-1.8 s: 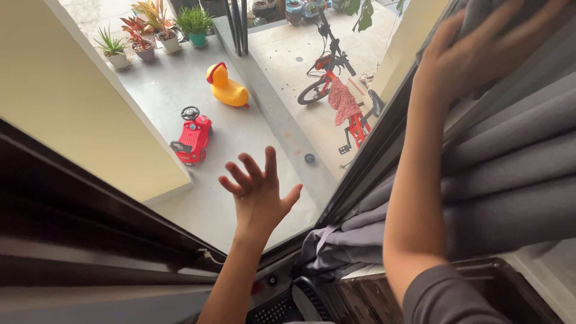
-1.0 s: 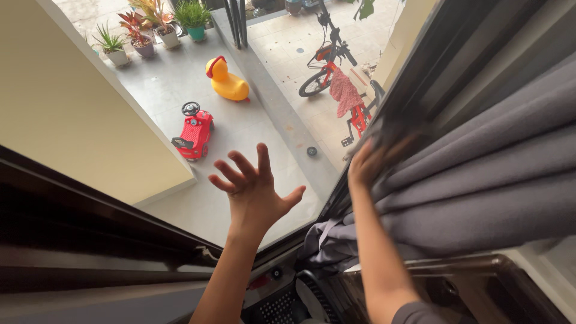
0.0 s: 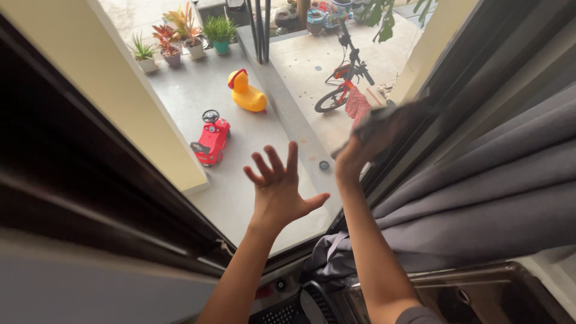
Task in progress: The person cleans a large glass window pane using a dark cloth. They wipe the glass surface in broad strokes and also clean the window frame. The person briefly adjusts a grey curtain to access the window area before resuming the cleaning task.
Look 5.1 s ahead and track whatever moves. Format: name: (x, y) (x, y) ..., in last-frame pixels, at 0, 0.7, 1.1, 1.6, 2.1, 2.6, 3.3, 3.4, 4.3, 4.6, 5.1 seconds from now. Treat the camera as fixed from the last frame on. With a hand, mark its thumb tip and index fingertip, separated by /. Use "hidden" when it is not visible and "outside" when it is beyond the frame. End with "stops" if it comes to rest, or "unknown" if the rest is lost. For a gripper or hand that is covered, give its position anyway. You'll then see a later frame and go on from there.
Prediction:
dark grey cloth: (385, 129) (390, 117) (285, 174) (331, 105) (262, 157) (180, 135) (228, 143) (224, 150) (240, 176) (296, 155) (258, 152)
left hand: (327, 195)/(287, 143) (258, 223)/(183, 195) (258, 227)/(186, 192) (269, 242)/(187, 202) (242, 248)/(154, 219) (249, 262)/(209, 250) (231, 225)/(177, 213) (234, 227)/(180, 211) (228, 226)/(162, 217) (232, 226)/(167, 212) (231, 228)/(172, 219)
right hand: (349, 134)/(386, 120) (373, 111)/(409, 105) (264, 190)/(267, 172) (280, 115)/(320, 88) (243, 180)/(235, 152) (159, 175)/(137, 141) (202, 172)/(215, 131) (199, 177)/(203, 141) (226, 194)/(218, 170) (266, 170)/(296, 140) (239, 182)/(235, 145)

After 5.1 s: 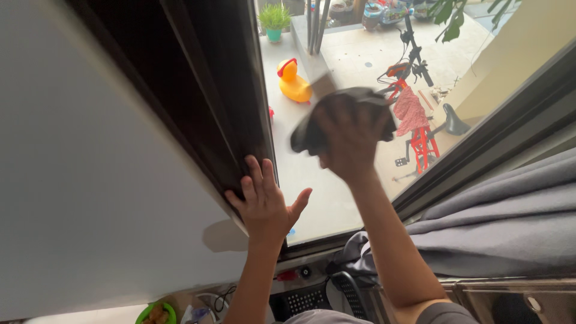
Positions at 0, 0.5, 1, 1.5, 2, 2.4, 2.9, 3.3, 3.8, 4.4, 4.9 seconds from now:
dark grey cloth: (345, 117) (363, 157) (377, 152) (330, 162) (376, 150) (359, 165) (390, 159) (365, 157) (427, 151) (415, 138) (515, 71)
left hand: (308, 185)/(264, 162) (319, 204)/(270, 160) (320, 207)/(268, 165) (323, 213)/(272, 166) (324, 220)/(273, 167) (313, 208)/(260, 169) (315, 194)/(262, 158) (311, 192)/(268, 162) (309, 203)/(270, 164) (302, 200)/(263, 168) (300, 199)/(259, 170)
right hand: (318, 145)/(325, 107) (327, 162)/(359, 142) (347, 161)/(379, 140) (310, 180)/(323, 153) (347, 153)/(384, 150) (340, 178)/(347, 162) (367, 162)/(367, 156) (338, 180)/(345, 156) (395, 150)/(392, 151) (379, 149)/(429, 128) (488, 87)/(566, 53)

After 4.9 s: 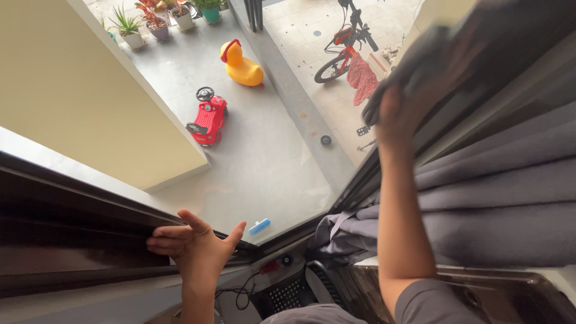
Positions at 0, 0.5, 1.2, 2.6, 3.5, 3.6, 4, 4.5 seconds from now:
dark grey cloth: (414, 72) (385, 129) (411, 118) (417, 146) (270, 166) (243, 171) (229, 218) (199, 188)
left hand: (241, 225)/(180, 214) (241, 228)/(182, 211) (244, 227)/(184, 214) (340, 188)/(283, 160) (220, 267)/(156, 281) (222, 277)/(152, 285) (224, 288)/(155, 281) (216, 298)/(149, 310)
right hand: (391, 92)/(459, 47) (366, 133)/(407, 109) (392, 129)/(430, 106) (405, 151)/(425, 141) (239, 186)/(255, 149) (212, 195)/(214, 163) (215, 243)/(196, 235) (189, 223)/(169, 203)

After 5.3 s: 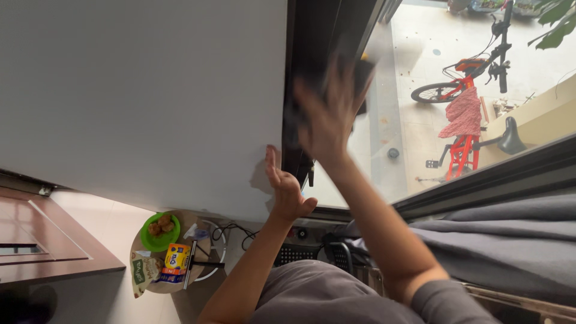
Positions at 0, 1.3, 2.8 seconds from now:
dark grey cloth: (333, 92) (319, 174) (342, 168)
left hand: (313, 202)/(267, 165) (329, 203)/(314, 178) (333, 214)/(323, 189)
right hand: (302, 119)/(297, 96) (316, 193)/(312, 174) (318, 175)/(331, 163)

